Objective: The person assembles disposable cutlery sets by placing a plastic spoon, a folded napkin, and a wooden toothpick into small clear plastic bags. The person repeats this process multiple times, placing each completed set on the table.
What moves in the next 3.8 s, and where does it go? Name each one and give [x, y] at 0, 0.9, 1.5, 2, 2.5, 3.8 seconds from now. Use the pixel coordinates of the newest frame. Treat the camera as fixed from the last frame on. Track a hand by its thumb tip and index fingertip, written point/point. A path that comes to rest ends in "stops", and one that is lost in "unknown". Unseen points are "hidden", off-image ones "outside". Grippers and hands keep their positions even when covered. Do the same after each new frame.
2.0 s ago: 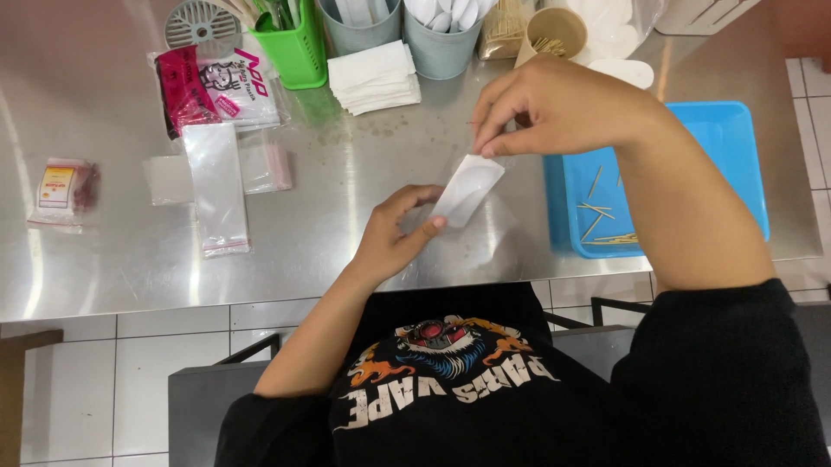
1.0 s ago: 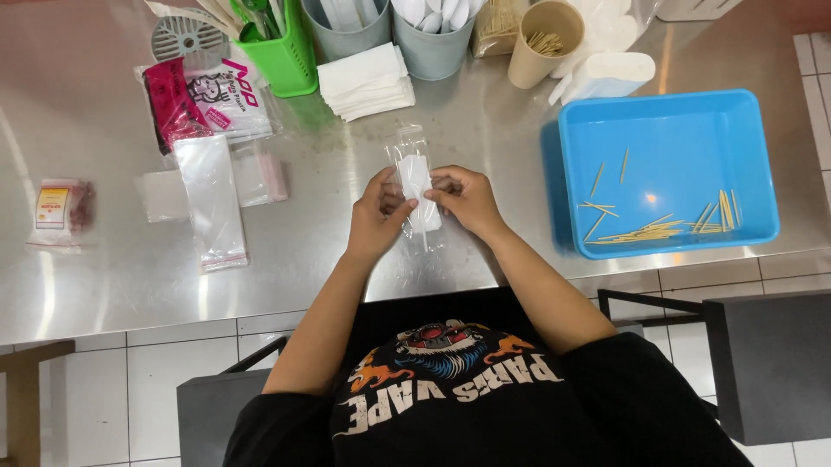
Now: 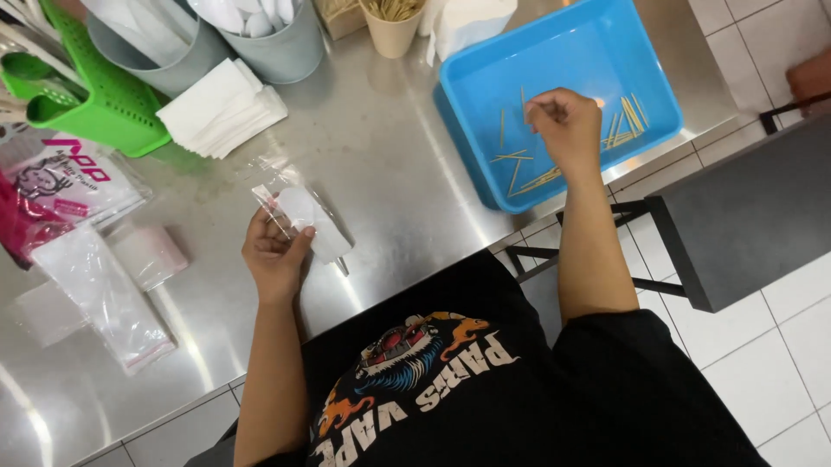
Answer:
clear plastic bag with spoon and napkin: [304, 218] [305, 211] [297, 219] [267, 232] [270, 226] [269, 248]
wooden toothpick: [523, 101] [442, 139] [346, 183] [264, 237] [267, 233] [267, 215]
left hand: [308, 230]/[273, 198] [314, 224]/[282, 197] [304, 233]/[263, 204] [264, 246]/[240, 230] [267, 246]/[239, 230] [258, 246]/[248, 222]
right hand: [531, 109]/[526, 104] [526, 112]/[533, 95] [346, 192]/[338, 182] [275, 225]/[273, 235] [278, 222]/[274, 235] [261, 195]/[265, 213]

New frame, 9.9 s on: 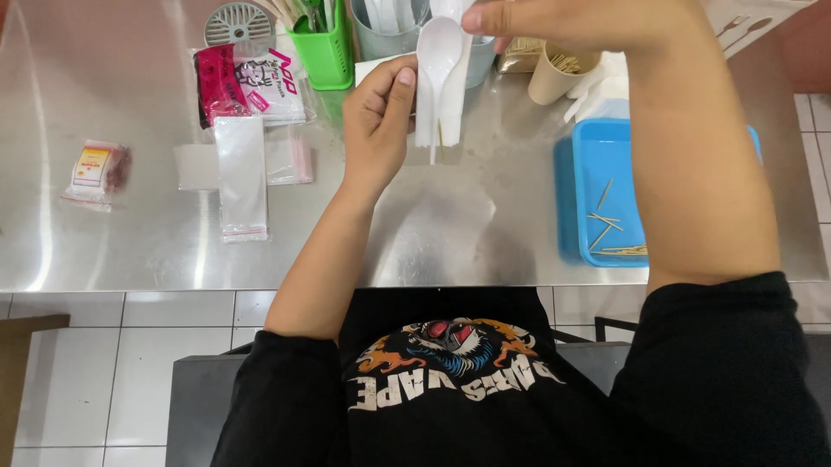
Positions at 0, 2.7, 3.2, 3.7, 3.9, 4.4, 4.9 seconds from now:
clear plastic bag with spoon and napkin: [440, 80] outside [380, 7] hidden hidden hidden hidden
left hand: [406, 71]/[431, 66] outside unknown
right hand: [465, 19]/[481, 34] outside outside outside [510, 90]/[515, 76] [495, 214]/[496, 211] [470, 210]/[471, 204]

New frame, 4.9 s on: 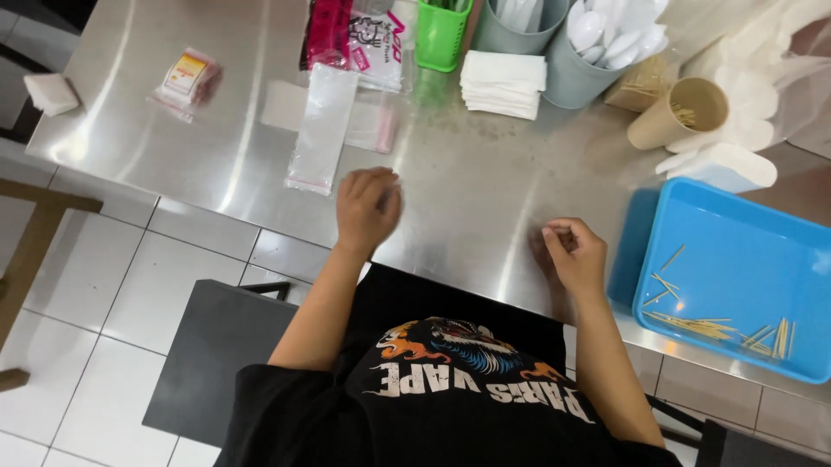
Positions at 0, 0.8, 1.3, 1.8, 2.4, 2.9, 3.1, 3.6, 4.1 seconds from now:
small clear plastic bag: [360, 123] [360, 123] [356, 123] [382, 101] [538, 162] [587, 166] [562, 196] [535, 208] [509, 229]
left hand: [397, 188]/[398, 183] [334, 159]/[317, 141] [331, 157]/[318, 142] [331, 160]/[320, 145] [520, 187]/[506, 125] [569, 183]/[556, 188] [590, 225]/[579, 188] [534, 217]/[548, 177] [505, 198]/[517, 171]
right hand: [545, 231]/[548, 226] [388, 104]/[390, 113] [372, 103]/[382, 102] [403, 86]/[400, 81] [549, 132]/[541, 129] [576, 186]/[599, 169] [594, 188]/[597, 179] [562, 199]/[570, 180] [519, 238]/[536, 200]

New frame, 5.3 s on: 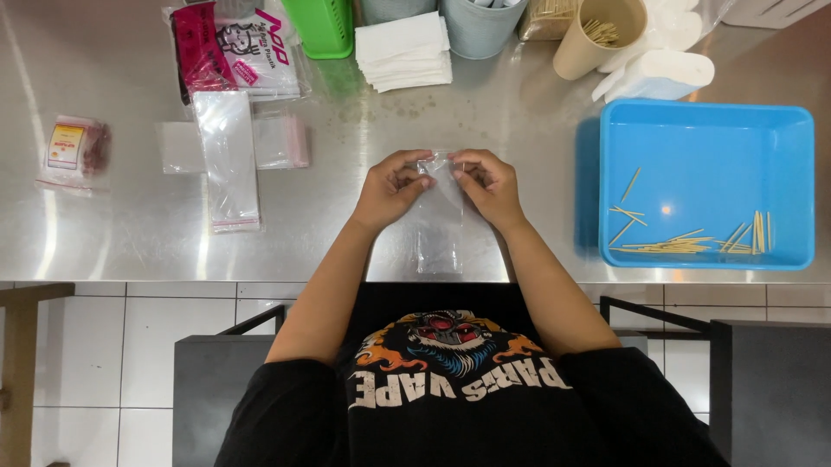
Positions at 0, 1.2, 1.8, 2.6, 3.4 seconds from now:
white plastic spoon: hidden outside outside [458, 119] [434, 163]
right hand: [455, 172]/[457, 162] outside outside [486, 80]/[481, 83] [439, 129]/[441, 132]

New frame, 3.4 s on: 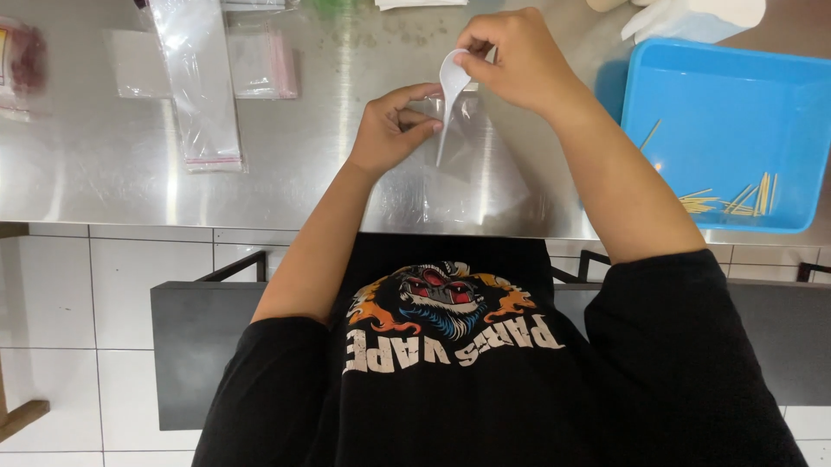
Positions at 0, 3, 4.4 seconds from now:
small clear plastic bag: [451, 158] [462, 97] [452, 140]
white plastic spoon: [449, 99] [460, 92] [447, 144]
left hand: [440, 126]/[439, 89] [455, 169]/[468, 155] [420, 149]/[405, 112]
right hand: [458, 57]/[461, 61] [467, 43]/[477, 41] [520, 144]/[533, 125]

